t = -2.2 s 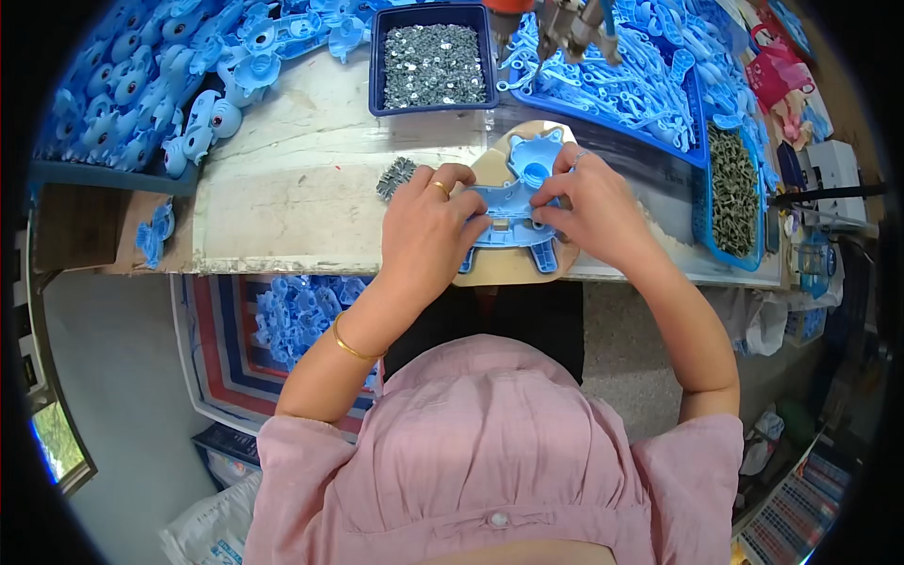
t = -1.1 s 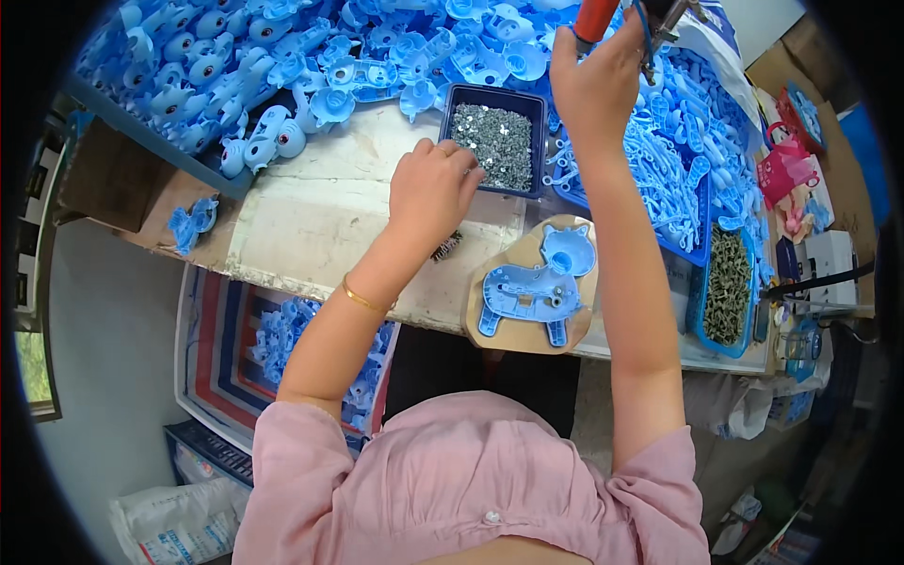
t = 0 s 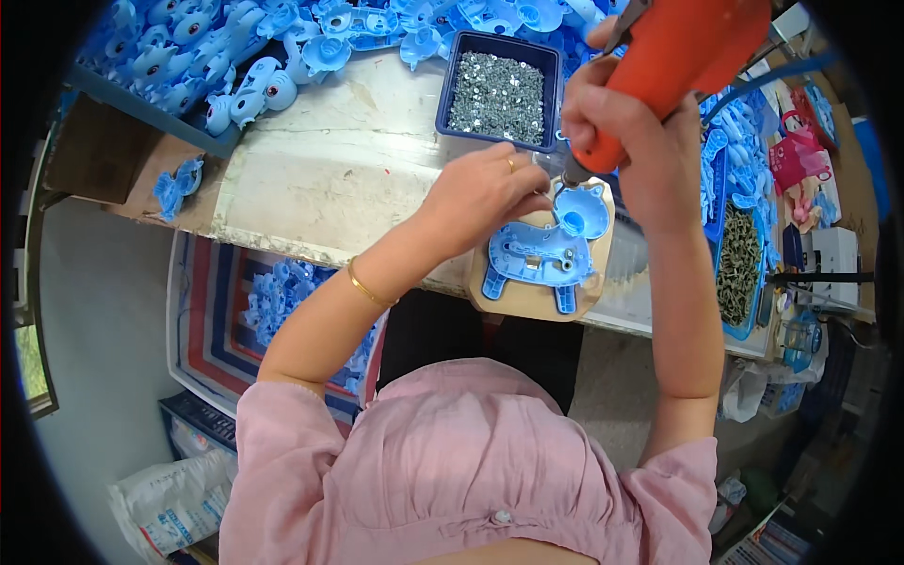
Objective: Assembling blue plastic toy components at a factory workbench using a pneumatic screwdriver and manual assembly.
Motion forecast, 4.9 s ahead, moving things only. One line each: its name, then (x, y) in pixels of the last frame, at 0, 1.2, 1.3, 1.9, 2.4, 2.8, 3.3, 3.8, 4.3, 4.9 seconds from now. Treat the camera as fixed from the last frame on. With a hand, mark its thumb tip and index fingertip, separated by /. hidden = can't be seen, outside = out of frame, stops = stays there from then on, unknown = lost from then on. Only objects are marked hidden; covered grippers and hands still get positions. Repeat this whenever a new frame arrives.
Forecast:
orange electric screwdriver: (675, 59) (619, 128) (621, 135) (611, 125) outside stops
black and silver pneumatic screwdriver: hidden hidden hidden hidden (686, 66) (724, 190) (719, 218) (664, 9) stops
blue cat-shaped toy shell: (544, 250) (532, 257) (532, 258) (535, 253) (552, 254) (557, 252) (566, 254) (510, 264) hidden hidden
small blue toy leg: hidden hidden hidden hidden hidden hidden hidden hidden (718, 138) (609, 257)
small silver screw: (551, 198) (509, 249) (510, 251) hidden hidden hidden hidden hidden hidden hidden
left hand: (547, 207)/(533, 191) (521, 278)/(519, 208) (521, 279)/(520, 209) (523, 276)/(521, 212) (536, 295)/(542, 245) (551, 291)/(553, 258) (554, 290)/(557, 259) (480, 318)/(469, 301) (403, 345)/(407, 288) (570, 304)/(612, 288)
right hand: (593, 93)/(587, 35) (527, 171)/(533, 139) (528, 176)/(535, 148) (527, 172)/(533, 147) unknown

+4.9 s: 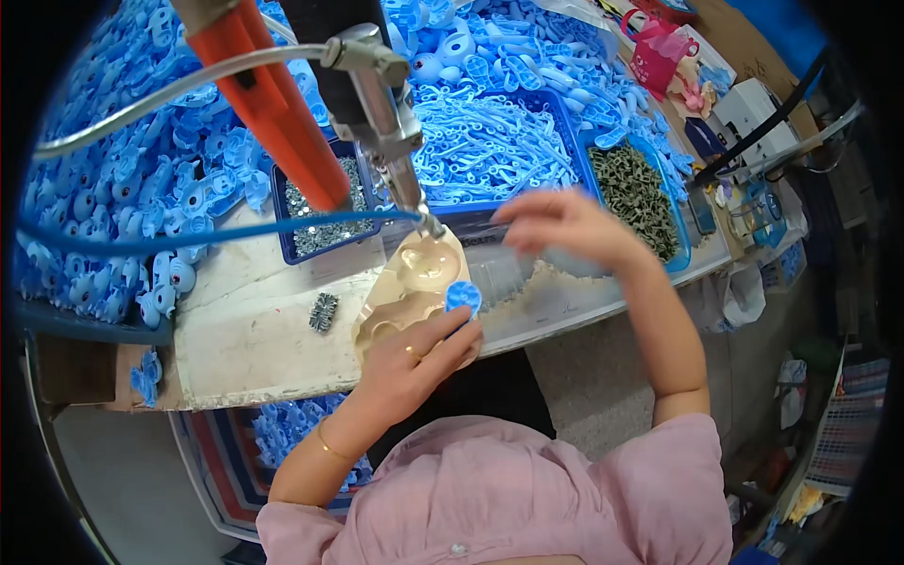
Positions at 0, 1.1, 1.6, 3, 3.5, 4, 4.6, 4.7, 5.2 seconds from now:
blue cat-shaped toy shell: hidden (196, 213) (197, 215) (412, 309) (418, 313) (425, 310) (431, 304) stops
small blue toy leg: (462, 298) (390, 343) (391, 362) stops
thin blue plastic link rod: hidden hidden hidden hidden hidden (507, 157) (398, 303) (411, 307) (419, 311)
small metal spring: hidden hidden hidden hidden hidden hidden hidden (632, 197) (585, 213)
left hand: (455, 354)/(477, 324) (392, 368)/(388, 343) (220, 233)/(207, 225) (405, 364)/(368, 302) (409, 352)/(387, 297) (410, 347)/(387, 293) (387, 312)/(402, 302) (402, 318)/(416, 308) (406, 316)/(421, 310)
right hand: (517, 235)/(499, 223) (449, 337)/(446, 308) (461, 309)/(454, 301) (442, 347)/(406, 330) (461, 259)/(449, 250) (495, 165)/(492, 156) (633, 203)/(637, 193) (634, 203)/(638, 193) (601, 207)/(594, 197)

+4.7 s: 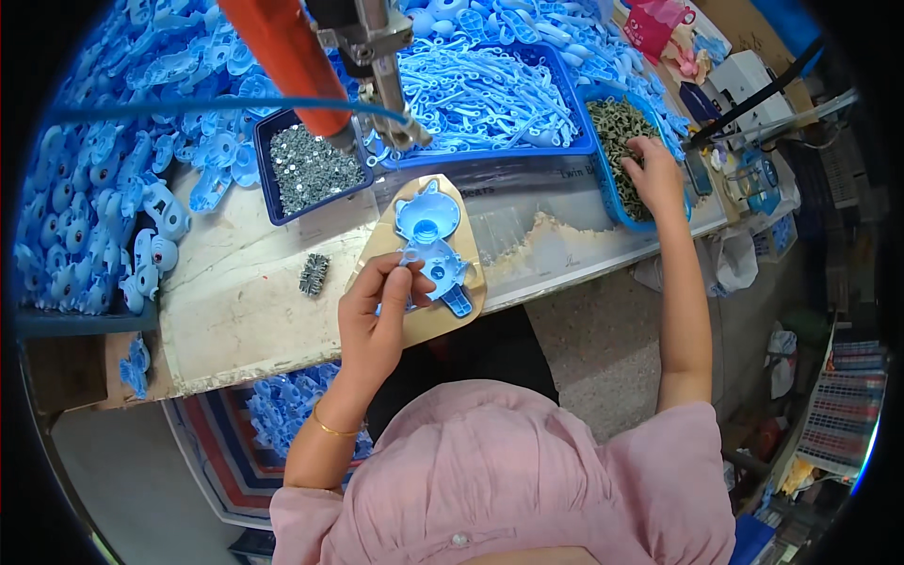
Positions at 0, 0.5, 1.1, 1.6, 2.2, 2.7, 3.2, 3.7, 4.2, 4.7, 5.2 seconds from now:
orange electric screwdriver: (287, 56) (287, 56) (287, 56) (287, 56) (287, 56) (287, 56) (287, 56) (287, 56) (287, 56) (246, 68) (243, 93)
blue cat-shaped toy shell: (427, 261) (427, 261) (427, 261) (427, 261) (417, 267) (419, 267) (420, 267) (420, 267) (413, 271) (404, 275) (404, 275)
thin blue plastic link rod: (407, 260) (415, 264) (406, 287) (411, 286) (408, 279) (414, 275) stops
small metal spring: (627, 150) (583, 161) (430, 273) (434, 277) (441, 268) (442, 267) (444, 271) (447, 268) (435, 274) stops
left hand: (397, 272)/(411, 261) (401, 270)/(417, 264) (419, 283)/(408, 276) (423, 285)/(405, 277) (419, 298)/(403, 271) (399, 287)/(382, 259) (399, 290)/(389, 282) (400, 286)/(390, 285) (400, 286)/(387, 277) (320, 182)/(307, 180) (326, 184)/(317, 184)
right hand: (628, 157)/(632, 147) (598, 157)/(590, 147) (431, 260)/(422, 254) (436, 264)/(431, 261) (445, 267)/(435, 248) (447, 259)/(444, 245) (448, 263)/(439, 253) (450, 261)/(450, 253) (336, 167)/(330, 117) (241, 44)/outside (294, 127)/(279, 63)

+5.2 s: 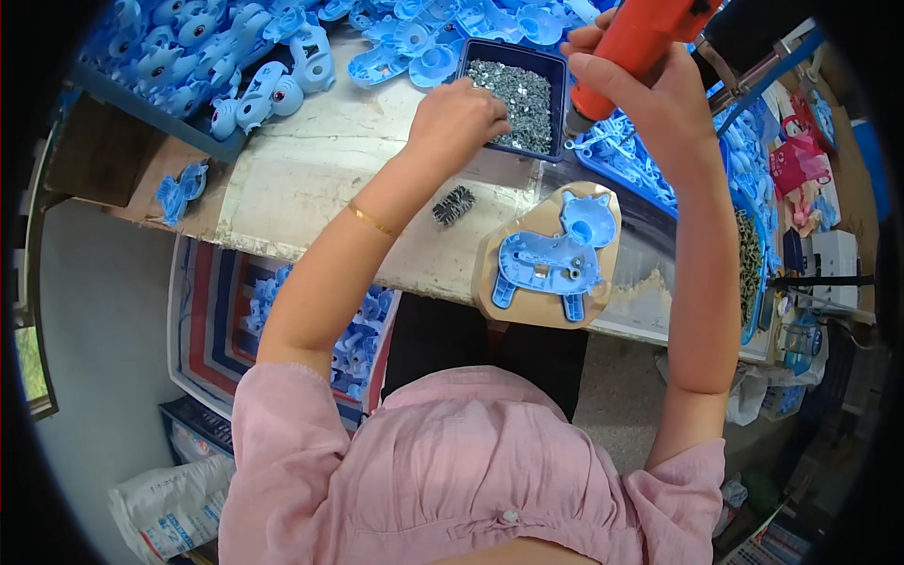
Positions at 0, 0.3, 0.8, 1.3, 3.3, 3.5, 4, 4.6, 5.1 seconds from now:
orange electric screwdriver: (636, 40) (669, 79) (672, 111) (662, 137) hidden hidden outside stops
black and silver pneumatic screwdriver: (749, 49) hidden hidden hidden (727, 181) (714, 205) (730, 194) (694, 58) (694, 58)
blue cat-shaped toy shell: (554, 257) (554, 257) (554, 257) (552, 264) (566, 258) (564, 257) (564, 252) (324, 328) hidden
small blue toy leg: (573, 307) (573, 307) (573, 307) (573, 307) (573, 307) (573, 307) (573, 307) (342, 369) hidden
small blue toy leg: hidden hidden hidden hidden hidden hidden hidden (749, 177) (701, 214)
small silver screw: (504, 124) (548, 205) (561, 231) (545, 253) hidden hidden hidden hidden hidden
left hand: (506, 133)/(495, 128) (540, 215)/(529, 199) (558, 247)/(545, 230) (544, 269)/(551, 228) (552, 304)/(561, 275) (553, 297)/(557, 279) (549, 296)/(558, 280) (311, 373)/(310, 334) (564, 314)/(589, 247)
right hand: (606, 88)/(621, 29) (584, 111)/(584, 58) (595, 138)/(591, 93) (567, 178)/(565, 132) (795, 101)/(772, 37) (755, 140)/(764, 66) (794, 126)/(786, 88) (750, 178)/(754, 162) (710, 233)/(711, 223)

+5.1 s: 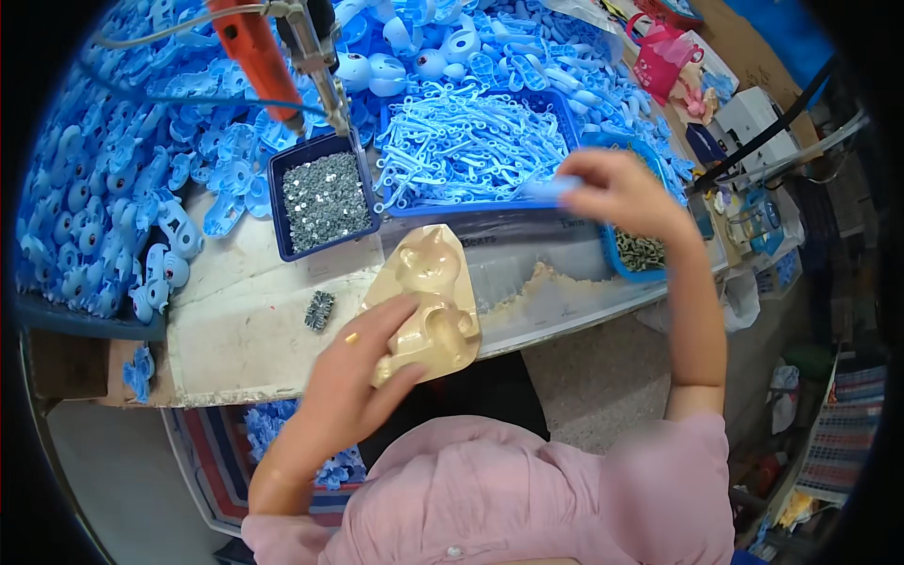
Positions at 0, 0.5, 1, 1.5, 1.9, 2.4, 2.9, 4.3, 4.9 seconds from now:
blue cat-shaped toy shell: hidden hidden hidden hidden hidden hidden hidden (82, 137) (150, 124)
small blue toy leg: (551, 188) (473, 331) (383, 343) (392, 328) (395, 353) stops
small blue toy leg: hidden hidden (559, 107) (444, 331) (444, 340) (452, 335) (447, 337) (448, 344) hidden
left hand: (423, 371)/(413, 304) (468, 349)/(468, 322) (379, 369)/(388, 337) (403, 376)/(405, 343) (200, 227)/(176, 209) (216, 195)/(203, 175) (166, 209)/(142, 170) (104, 190)/(96, 159) (192, 143)/(192, 136)
right hand: (568, 203)/(569, 190) (585, 84)/(583, 63) (582, 111)/(567, 102) (476, 357)/(464, 343) (475, 346)/(462, 336) (475, 335)/(468, 329) (467, 336)/(462, 331) (452, 326)/(450, 320) (189, 344)/(162, 341)

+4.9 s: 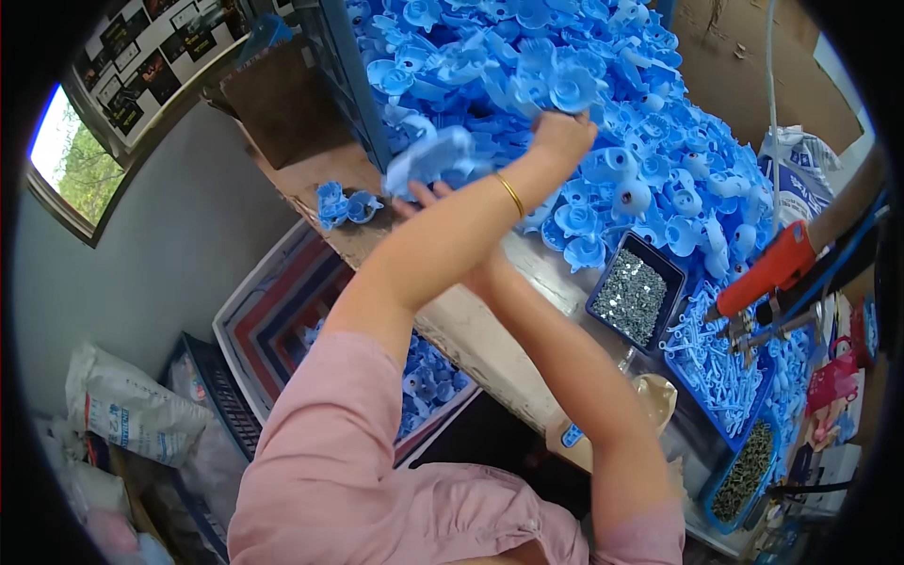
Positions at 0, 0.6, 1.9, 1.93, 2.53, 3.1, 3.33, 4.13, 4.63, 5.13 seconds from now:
blue cat-shaped toy shell: hidden hidden (523, 88) (520, 97) (541, 68) (645, 326) (630, 398) (619, 415) (624, 425) (638, 424)
blue cat-shaped toy shell: (554, 82) (594, 226) hidden hidden hidden hidden hidden hidden hidden hidden
thin blue plastic link rod: hidden hidden hidden hidden hidden hidden hidden hidden (720, 363) (718, 418)
left hand: (571, 138)/(573, 132) (588, 267)/(588, 225) (526, 132)/(526, 113) (532, 138)/(533, 120) (518, 73)/(517, 84) (616, 370)/(611, 331) (560, 426)/(573, 400) (580, 435)/(615, 396) (592, 432)/(620, 405) (647, 449)/(662, 431)
right hand: (427, 256)/(408, 227) (457, 230)/(440, 190) (500, 278)/(476, 244) (500, 279)/(476, 245) (497, 286)/(474, 267) (622, 350)/(649, 309) (626, 434)/(636, 412) (600, 451)/(595, 429) (722, 368)/(726, 363) (715, 430)/(712, 426)

